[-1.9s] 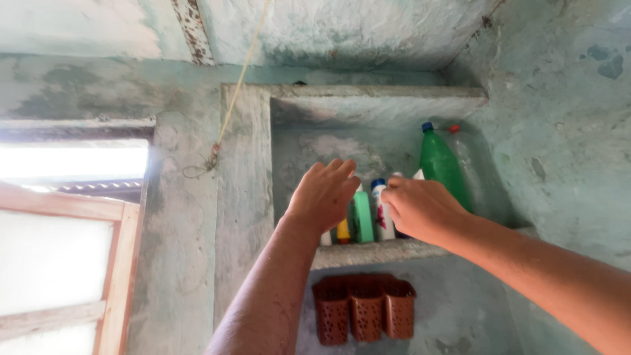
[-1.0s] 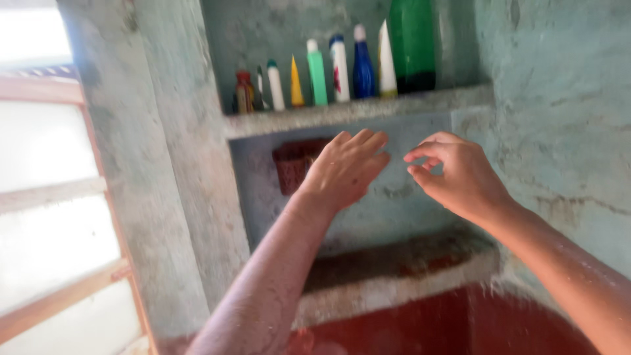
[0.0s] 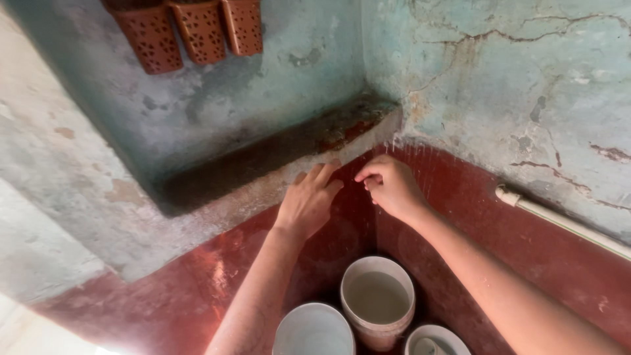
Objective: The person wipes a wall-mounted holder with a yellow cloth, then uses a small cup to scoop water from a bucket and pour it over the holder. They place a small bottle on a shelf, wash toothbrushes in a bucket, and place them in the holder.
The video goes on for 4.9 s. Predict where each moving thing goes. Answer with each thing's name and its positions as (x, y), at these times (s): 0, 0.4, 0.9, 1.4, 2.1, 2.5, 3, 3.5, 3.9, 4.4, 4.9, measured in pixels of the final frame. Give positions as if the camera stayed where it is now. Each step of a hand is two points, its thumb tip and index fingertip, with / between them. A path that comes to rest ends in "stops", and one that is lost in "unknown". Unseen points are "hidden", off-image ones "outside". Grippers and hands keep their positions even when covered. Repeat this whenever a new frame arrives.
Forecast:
left hand: (325, 196)/(340, 186) (340, 236)/(346, 225) (330, 273)/(334, 262) (341, 314)/(346, 304) (351, 340)/(350, 332) outside/(360, 349) outside outside outside outside outside
right hand: (367, 181)/(359, 181) (377, 228)/(373, 226) (363, 276)/(359, 268) (371, 309)/(376, 284) (389, 342)/(386, 329) outside outside outside outside outside outside

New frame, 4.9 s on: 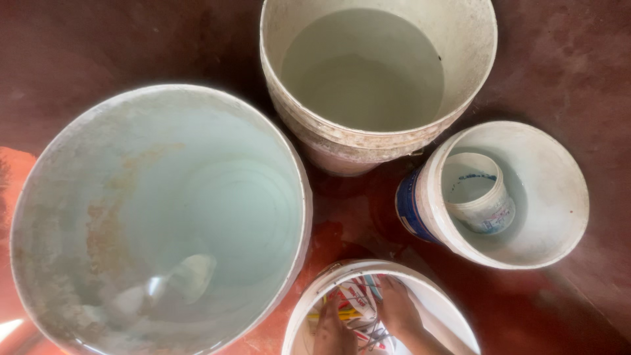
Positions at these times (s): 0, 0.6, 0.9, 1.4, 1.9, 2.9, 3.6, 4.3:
white and blue toothbrush: (373, 288) (373, 288) (373, 288) (373, 288) (373, 288) hidden (360, 283) outside
left hand: (336, 321)/(335, 291) (334, 314)/(323, 285) (350, 318)/(329, 288) (363, 314)/(347, 287) (376, 290)/(362, 267) (360, 303)/(356, 274) (356, 303)/(342, 280) outside
right hand: (382, 303)/(382, 275) (347, 284)/(343, 286) (374, 275)/(371, 277) (397, 296)/(395, 301) (411, 276)/(406, 284) (395, 289)/(392, 290) (367, 311)/(377, 308) outside

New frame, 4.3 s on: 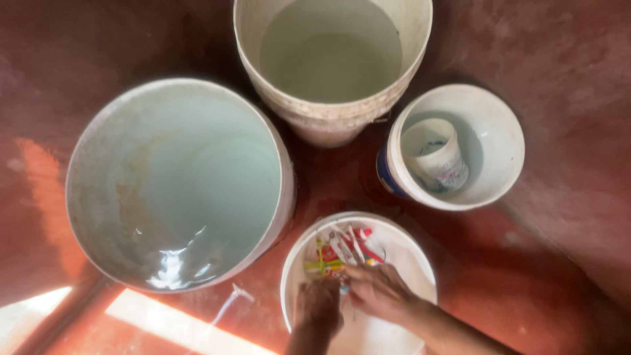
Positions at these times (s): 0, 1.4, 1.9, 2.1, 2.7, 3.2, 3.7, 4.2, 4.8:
white and blue toothbrush: (344, 283) hidden (367, 227) (368, 222) (361, 237) (351, 253) (339, 257) (288, 220) hidden
red and white toothbrush: hidden hidden (384, 225) (384, 220) (375, 271) (373, 291) (375, 287) (402, 267) hidden
left hand: (333, 304)/(337, 286) (333, 284)/(330, 276) (355, 250)/(351, 242) (360, 243)/(354, 235) (356, 262)/(351, 254) (338, 275)/(330, 265) (320, 280)/(312, 266) (289, 256)/(281, 236) unknown
right hand: (354, 291)/(352, 286) (386, 275)/(383, 280) (393, 232)/(389, 235) (388, 230)/(389, 230) (370, 262)/(376, 261) (350, 286)/(371, 284) (399, 282)/(389, 268) (441, 251)/(434, 254) unknown

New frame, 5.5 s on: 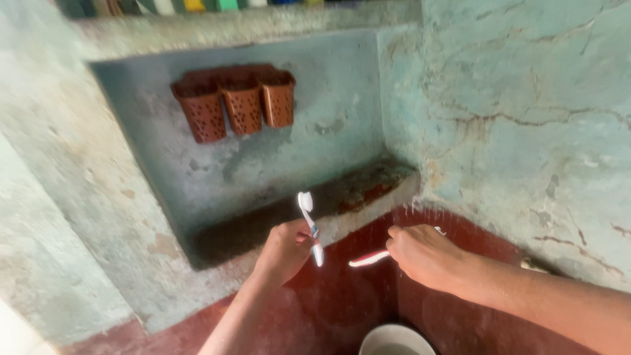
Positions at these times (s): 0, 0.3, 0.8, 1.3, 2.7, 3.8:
white and blue toothbrush: (312, 229) (303, 194) (274, 111) (178, 53) (181, 63) (176, 56)
red and white toothbrush: (385, 252) (382, 215) (366, 108) (287, 55) (214, 60) (191, 57)
left hand: (311, 238)/(315, 234) (302, 202)/(310, 198) (280, 122)/(280, 104) (172, 63)/(171, 52) (161, 83)/(167, 73) (166, 74)/(150, 65)
right hand: (407, 254)/(407, 254) (409, 211)/(409, 213) (397, 104)/(407, 107) (315, 51)/(322, 55) (217, 75)/(208, 69) (209, 75)/(207, 85)

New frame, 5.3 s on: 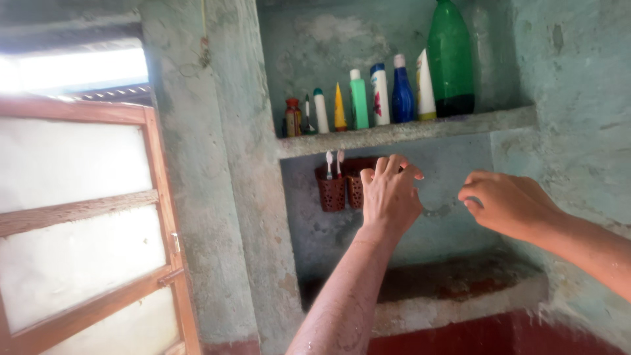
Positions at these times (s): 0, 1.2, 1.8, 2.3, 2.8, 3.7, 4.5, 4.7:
left hand: (412, 192)/(419, 177) (423, 327)/(434, 320) outside outside outside outside outside outside
right hand: (474, 203)/(468, 205) (466, 329)/(464, 326) outside outside outside outside outside outside

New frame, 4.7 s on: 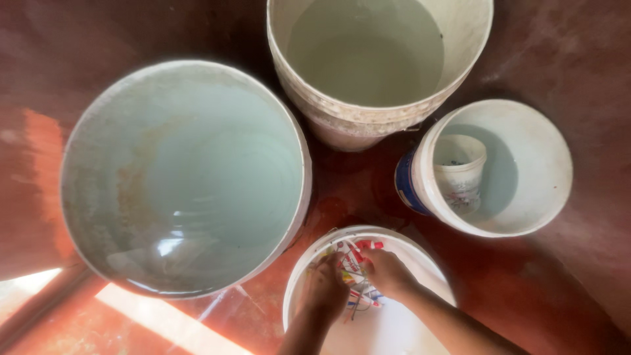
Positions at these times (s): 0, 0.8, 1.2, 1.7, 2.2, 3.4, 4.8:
white toothbrush with dark red grip: hidden hidden hidden (338, 290) (334, 323) (361, 251) (316, 327)
left hand: (336, 270)/(340, 252) (345, 230)/(348, 208) (342, 262)/(341, 234) (324, 299)/(326, 272) (344, 293)/(334, 283) (358, 248)/(356, 245) (313, 330)/(312, 313)
right hand: (368, 263)/(363, 260) (352, 217)/(355, 217) (371, 244)/(364, 234) (368, 277)/(347, 267) (366, 286)/(342, 281) (387, 260)/(382, 258) (398, 321)/(394, 319)

